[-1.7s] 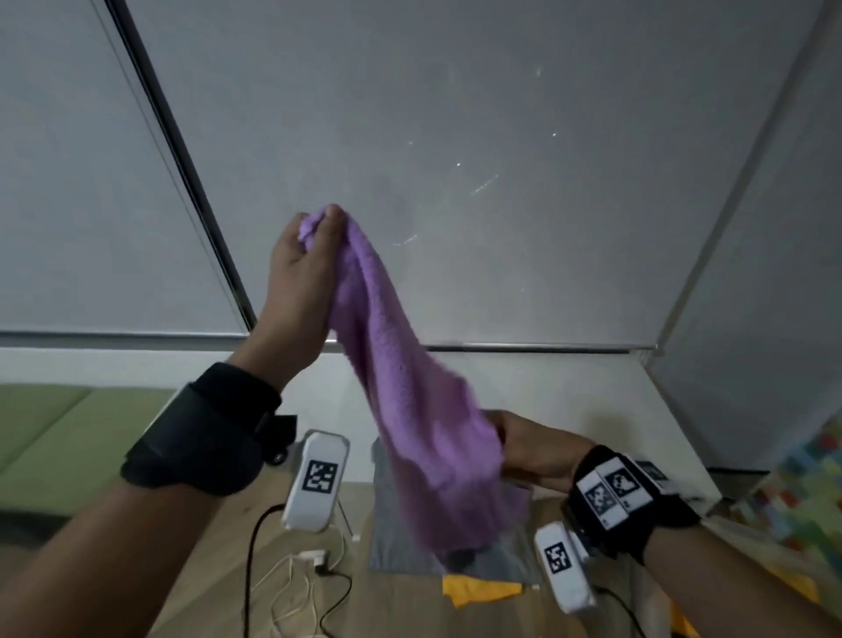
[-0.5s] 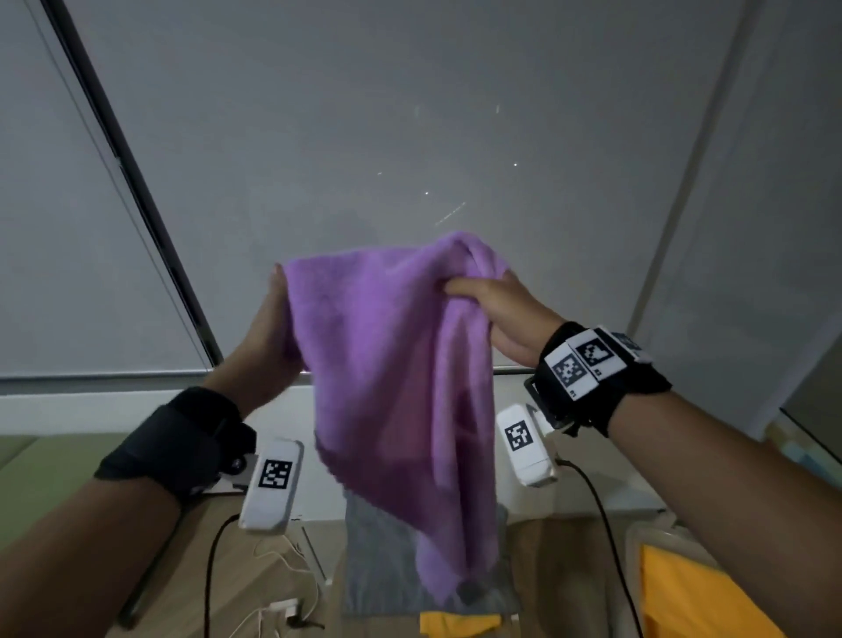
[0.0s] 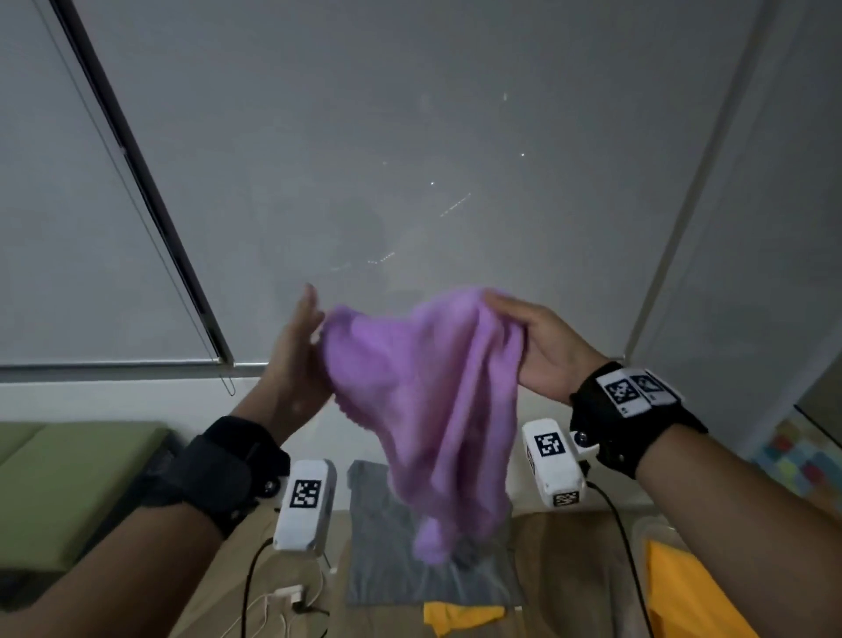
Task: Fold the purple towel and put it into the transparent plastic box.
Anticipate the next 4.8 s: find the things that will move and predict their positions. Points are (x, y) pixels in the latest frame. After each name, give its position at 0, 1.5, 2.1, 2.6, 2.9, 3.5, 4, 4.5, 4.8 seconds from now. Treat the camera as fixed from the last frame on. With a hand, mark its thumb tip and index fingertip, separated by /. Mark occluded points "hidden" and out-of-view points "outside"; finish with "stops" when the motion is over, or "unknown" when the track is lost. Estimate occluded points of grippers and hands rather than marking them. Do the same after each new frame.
purple towel: (434, 395) (417, 374) (417, 380) (413, 418) (431, 489) outside outside (421, 622) (416, 624)
left hand: (332, 294)/(370, 326) (307, 305)/(307, 294) (302, 308)/(298, 291) (297, 358)/(298, 358) (307, 443)/(308, 450) (319, 619)/(327, 624) outside (339, 566)/(342, 567) (334, 575)/(342, 573)
right hand: (466, 317)/(443, 325) (510, 320)/(517, 290) (524, 318)/(526, 290) (523, 364)/(524, 364) (538, 443)/(538, 437) (534, 607)/(535, 593) outside (509, 575)/(503, 568) (505, 571)/(502, 572)

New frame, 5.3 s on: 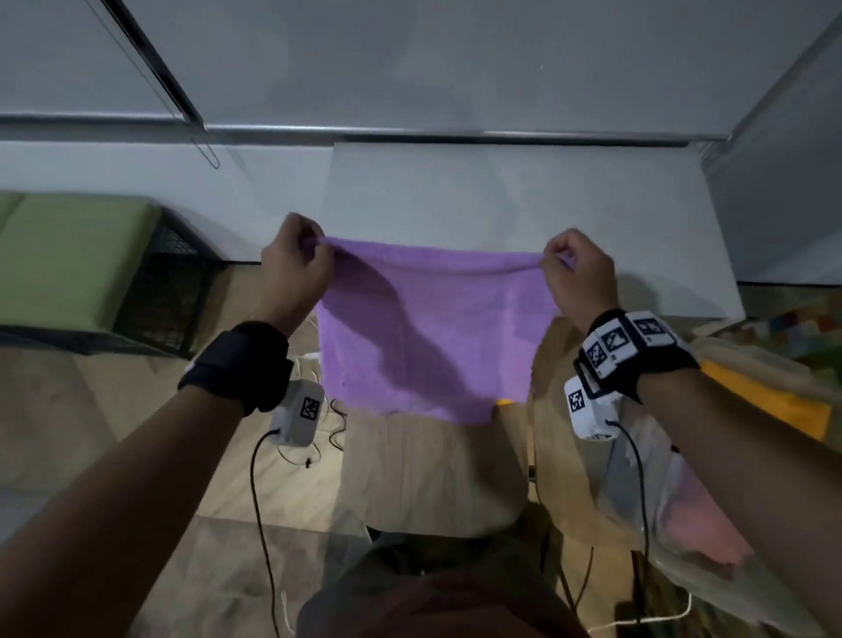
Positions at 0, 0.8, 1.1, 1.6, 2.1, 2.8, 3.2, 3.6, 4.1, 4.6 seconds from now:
purple towel: (432, 329) (452, 344) (449, 420) (443, 428) (437, 439) (438, 435) (449, 434) (486, 433) (490, 447) (520, 378)
left hand: (320, 248)/(321, 242) (284, 245)/(298, 256) (339, 318)/(345, 319) (352, 367)/(360, 364) (363, 445)/(365, 450) (387, 425)/(357, 423) (416, 421)/(396, 415) (521, 451)/(509, 446) (486, 419)/(466, 412) (559, 350)/(536, 320)
right hand: (552, 264)/(546, 263) (610, 272)/(614, 287) (566, 327)/(565, 335) (541, 381)/(536, 383) (521, 486)/(511, 486) (492, 443)/(488, 425) (498, 427)/(494, 428) (542, 409)/(531, 431) (518, 439)/(541, 397) (548, 344)/(545, 348)

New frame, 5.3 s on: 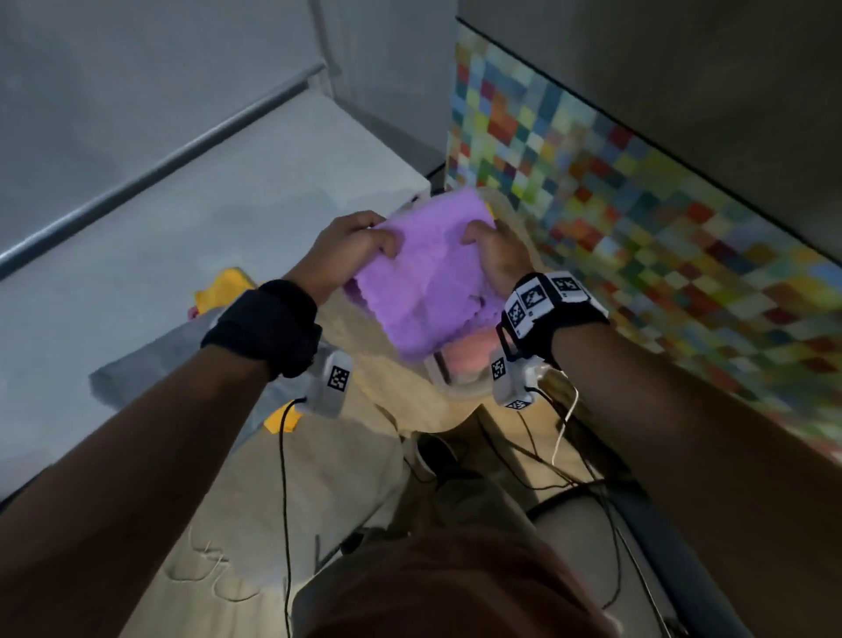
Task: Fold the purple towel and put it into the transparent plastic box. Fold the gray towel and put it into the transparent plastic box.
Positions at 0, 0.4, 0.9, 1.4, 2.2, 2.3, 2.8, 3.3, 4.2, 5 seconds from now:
purple towel: (428, 272) (479, 331) (479, 345) (472, 354) (488, 317) stops
gray towel: (164, 368) (164, 368) (164, 368) (164, 368) (164, 368) (164, 368) (237, 372) (215, 364) (27, 288) (164, 330)
left hand: (394, 252)/(396, 246) (479, 306)/(461, 292) (477, 354)/(458, 296) (456, 357)/(461, 296) (225, 358)/(222, 356) (205, 381)/(197, 379) (228, 469)/(213, 441) (141, 427)/(133, 436) outside outside
right hand: (462, 232)/(463, 239) (521, 305)/(522, 265) (489, 352)/(475, 297) (473, 359)/(464, 301) (291, 325)/(296, 324) (283, 339)/(284, 334) (304, 391)/(300, 353) (267, 348)/(271, 347) outside (46, 261)/(70, 280)

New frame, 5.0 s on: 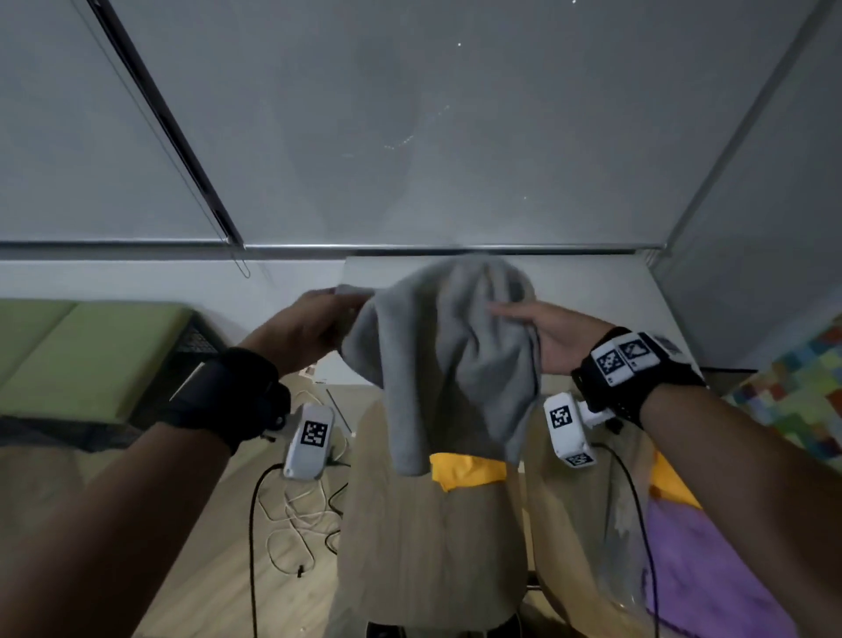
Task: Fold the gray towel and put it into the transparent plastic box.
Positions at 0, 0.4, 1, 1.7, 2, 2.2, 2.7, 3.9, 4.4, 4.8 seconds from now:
gray towel: (450, 355) (441, 303) (444, 320) (428, 309) (427, 314) (425, 329) (422, 482) (439, 497) (451, 498) (473, 502)
left hand: (370, 297)/(378, 304) (330, 260)/(338, 257) (321, 268)/(321, 259) (320, 267)/(313, 243) (315, 277)/(311, 270) (316, 289)/(310, 297) (339, 411)/(327, 426) (360, 468)/(352, 474) (392, 465)/(385, 470) (451, 485)/(444, 480)
right hand: (490, 302)/(475, 311) (531, 261)/(562, 256) (534, 265)/(589, 260) (523, 279)/(540, 246) (539, 285)/(543, 285) (538, 300)/(546, 311) (519, 443)/(530, 444) (512, 479)/(533, 477) (519, 502)/(527, 477) (500, 511)/(504, 496)

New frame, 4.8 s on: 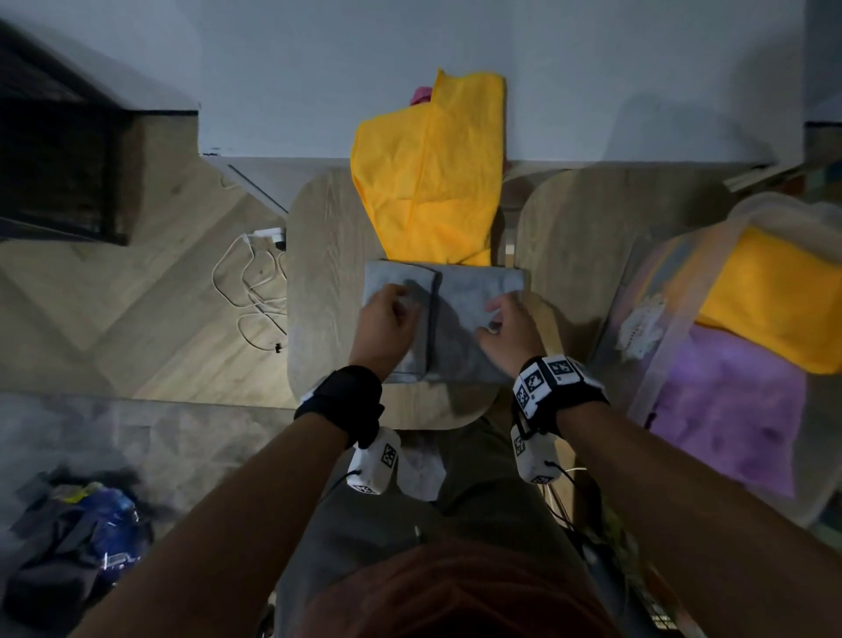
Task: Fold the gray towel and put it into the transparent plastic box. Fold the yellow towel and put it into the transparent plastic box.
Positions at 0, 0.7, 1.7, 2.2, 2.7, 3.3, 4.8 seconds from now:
gray towel: (445, 322) (485, 324) (599, 269) outside outside (774, 293) (743, 290)
left hand: (417, 305)/(408, 297) (488, 312)/(467, 317) (640, 246)/(611, 210) outside outside/(816, 269) (713, 306)/(770, 252) (408, 239)/(391, 238)
right hand: (477, 331)/(485, 312) (510, 287)/(500, 303) (632, 247)/(640, 232) outside outside (750, 327)/(805, 275) (444, 278)/(480, 237)

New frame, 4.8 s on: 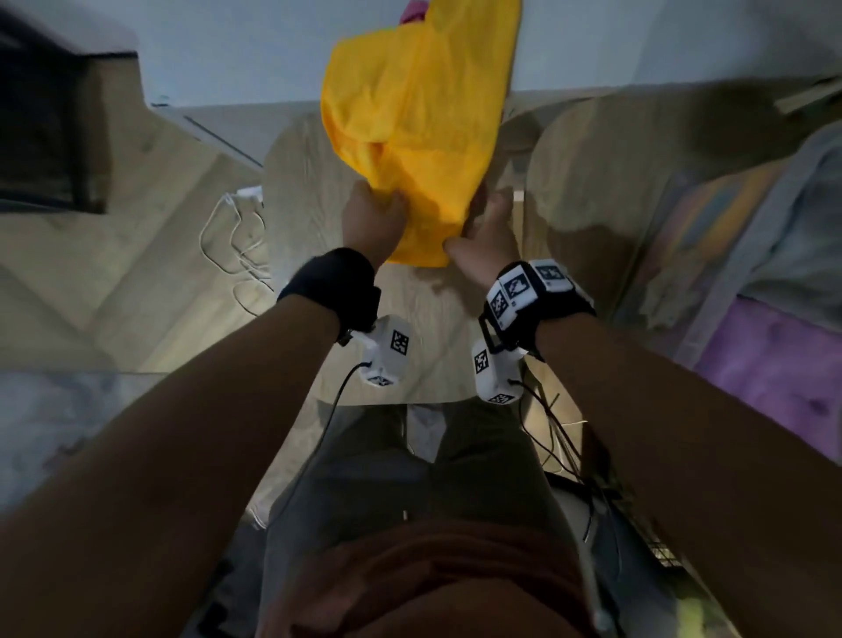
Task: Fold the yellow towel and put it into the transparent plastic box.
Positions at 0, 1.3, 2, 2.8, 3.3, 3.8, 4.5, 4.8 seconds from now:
yellow towel: (418, 125) outside (238, 53) (264, 192) outside hidden (287, 125) (290, 113)
left hand: (400, 197)/(381, 196) outside unknown
right hand: (443, 241)/(483, 189) outside outside unknown

